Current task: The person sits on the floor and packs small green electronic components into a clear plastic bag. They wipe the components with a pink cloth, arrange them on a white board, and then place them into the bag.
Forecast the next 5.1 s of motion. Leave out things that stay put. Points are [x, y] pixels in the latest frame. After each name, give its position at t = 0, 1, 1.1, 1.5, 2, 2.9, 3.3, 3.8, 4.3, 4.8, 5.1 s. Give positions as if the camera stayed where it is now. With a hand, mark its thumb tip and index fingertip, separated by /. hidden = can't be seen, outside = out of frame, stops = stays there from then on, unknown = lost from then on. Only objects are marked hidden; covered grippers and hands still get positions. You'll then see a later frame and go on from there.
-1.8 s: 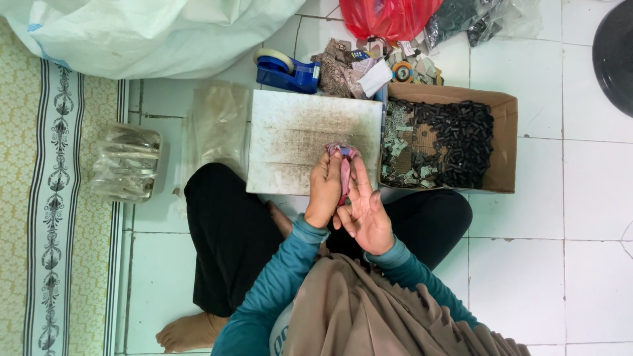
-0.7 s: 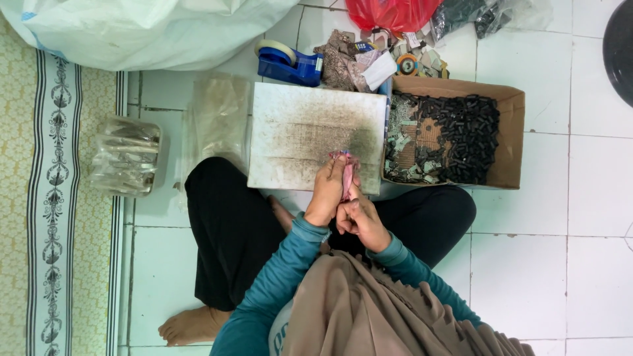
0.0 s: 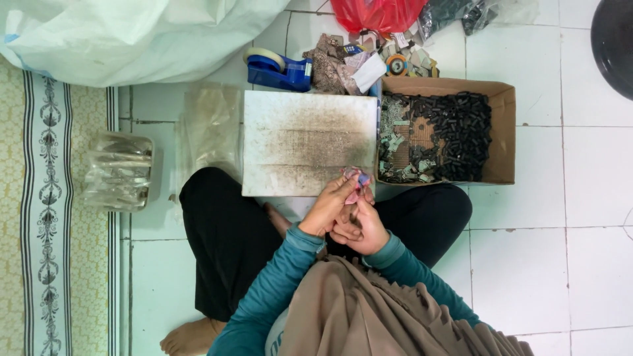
pink cloth: [355, 184] [350, 64] [351, 55] [339, 62] stops
bunch of small green metal components: hidden hidden hidden hidden hidden hidden [383, 149] [377, 144] [336, 152] [337, 159] [336, 161]
left hand: [364, 175]/[368, 183] [361, 42]/[358, 57] [363, 26]/[352, 43] [382, 98]/[385, 91] [395, 126]/[387, 118] [392, 120]/[383, 115] [375, 123]/[385, 122] [368, 130]/[385, 130] [327, 143]/[344, 137] [324, 149]/[341, 144] [322, 152]/[339, 147]
right hand: [361, 191]/[340, 219] [368, 192]/[360, 194] [372, 194]/[363, 195] [411, 165]/[406, 160] [391, 139]/[392, 131] [390, 140]/[391, 136] [395, 144]/[394, 139] [411, 129]/[406, 120] [393, 129]/[391, 117] [394, 134]/[393, 131] [397, 132]/[395, 129]

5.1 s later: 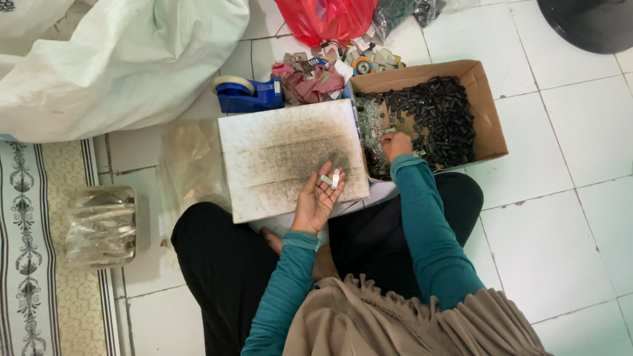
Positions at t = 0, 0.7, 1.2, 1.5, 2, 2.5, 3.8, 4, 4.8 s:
bunch of small green metal components: [331, 180] [318, 181] [313, 178] [310, 171] [276, 148] [271, 146] [276, 149] stops
left hand: [314, 172]/[330, 164] [299, 175]/[314, 164] [294, 172]/[309, 161] [290, 164]/[306, 153] [258, 146]/[271, 134] [250, 140]/[260, 132] [394, 177]/[390, 181] [393, 177]/[389, 180] [395, 150]/[396, 143]
right hand: [384, 140]/[382, 137] [378, 149]/[380, 146] [374, 134]/[375, 132] [391, 132]/[386, 138] [284, 140]/[282, 137] [283, 144]/[275, 133] [402, 167]/[406, 169] [401, 171]/[405, 174] [400, 171]/[401, 172]

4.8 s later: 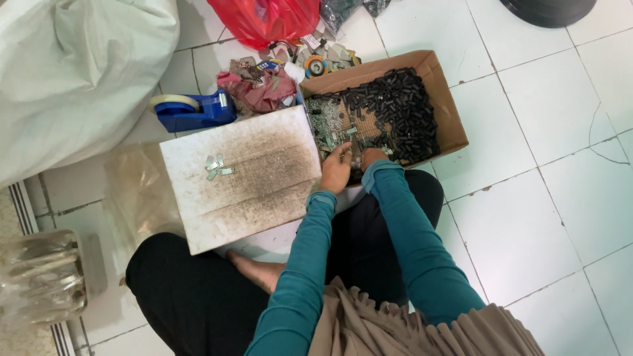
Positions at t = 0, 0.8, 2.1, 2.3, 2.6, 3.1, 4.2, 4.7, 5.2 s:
bunch of small green metal components: hidden [353, 159] [344, 163] [332, 164] [293, 165] [252, 154] stops
left hand: [346, 151]/[348, 143] [342, 140]/[357, 145] [310, 141]/[346, 136] [295, 149]/[329, 137] [251, 164]/[281, 142] [210, 152]/[229, 133] [339, 136]/[338, 139] [331, 137]/[336, 141] [325, 142]/[348, 141]
right hand: [364, 165]/[365, 166] [361, 157]/[353, 149] [371, 142]/[368, 136] [359, 154]/[353, 145] [302, 159]/[293, 152] [287, 147]/[278, 139] [340, 171]/[344, 169] [352, 162]/[351, 153] [362, 158]/[349, 144]

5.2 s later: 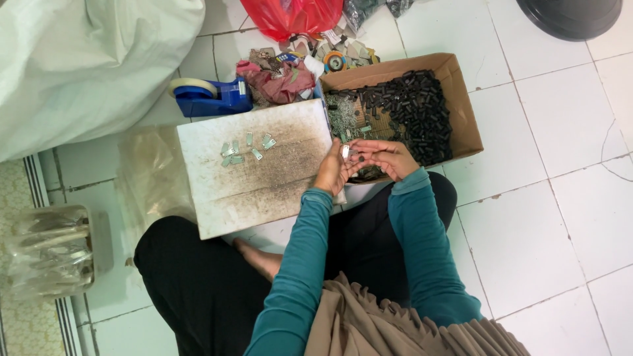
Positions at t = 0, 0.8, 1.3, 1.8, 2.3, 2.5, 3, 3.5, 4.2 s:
bunch of small green metal components: [346, 151] [344, 151] [344, 149] [345, 150] [348, 153] [348, 153] [347, 152] [313, 167] [257, 174]
left hand: [334, 138]/[356, 140] [332, 138]/[351, 134] [327, 138]/[349, 133] [329, 138]/[349, 133] [333, 139]/[352, 135] [333, 139]/[352, 136] [331, 140]/[350, 136] [295, 161]/[310, 149] [230, 171]/[240, 154]
right hand: [369, 156]/[358, 142] [357, 160]/[356, 154] [353, 158]/[357, 163] [372, 146]/[367, 141] [367, 150]/[365, 146] [358, 160]/[359, 158] [363, 149]/[362, 143] [326, 166]/[325, 161] [271, 172]/[265, 164]

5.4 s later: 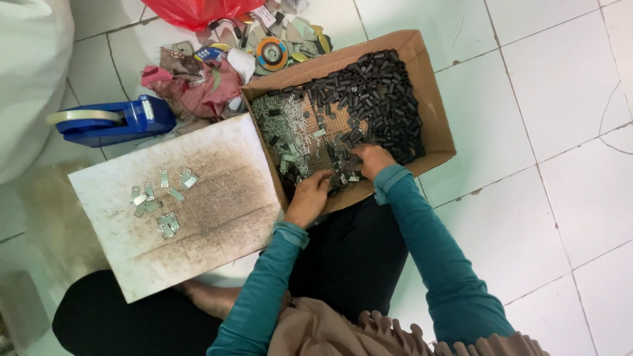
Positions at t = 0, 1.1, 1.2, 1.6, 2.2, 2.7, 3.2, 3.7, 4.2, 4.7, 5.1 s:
bunch of small green metal components: hidden hidden hidden hidden hidden [317, 172] [317, 173] [318, 173] [318, 175] [298, 187] [208, 231]
left hand: [326, 178]/[331, 170] [325, 171]/[329, 164] [324, 172]/[328, 165] [321, 171]/[327, 164] [313, 161]/[321, 156] [309, 153]/[328, 160] [308, 154]/[329, 157] [306, 154]/[327, 154] [305, 153]/[327, 153] [271, 169]/[301, 158] [175, 224]/[210, 196]
right hand: [360, 164]/[352, 152] [348, 179]/[351, 173] [346, 179]/[351, 173] [346, 180]/[349, 175] [337, 182]/[337, 181] [324, 165]/[314, 161] [330, 160]/[322, 153] [353, 165]/[346, 150] [349, 168]/[347, 159] [329, 160]/[332, 155] [245, 197]/[246, 190]

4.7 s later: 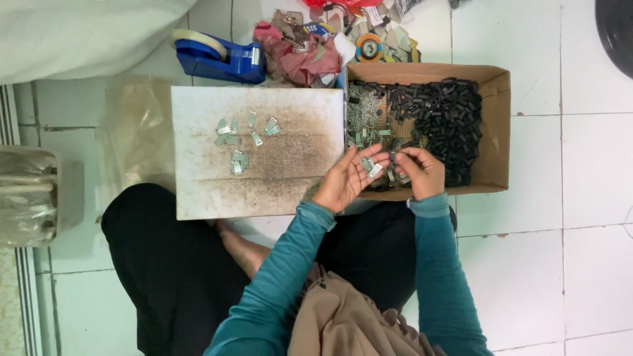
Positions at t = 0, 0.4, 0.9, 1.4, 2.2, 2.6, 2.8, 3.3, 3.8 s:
bunch of small green metal components: [371, 167] [295, 172] [254, 173] [246, 177] stops
clear plastic bag: hidden hidden hidden hidden hidden [156, 162] [150, 189] [200, 179] [220, 171]
left hand: [352, 144]/[378, 144] [262, 159]/[296, 147] [199, 165]/[231, 144] [173, 164]/[181, 146] [110, 177]/[100, 167] [101, 175]/[105, 160] [115, 159]/[160, 139] [137, 183]/[159, 145] [154, 173]/[168, 143]
right hand: [397, 156]/[400, 153] [319, 161]/[321, 155] [293, 159]/[288, 145] [255, 146]/[242, 137] [187, 150]/[190, 143] [138, 125]/[141, 125] [155, 176]/[154, 175] [251, 204]/[256, 175] [295, 206]/[295, 201]

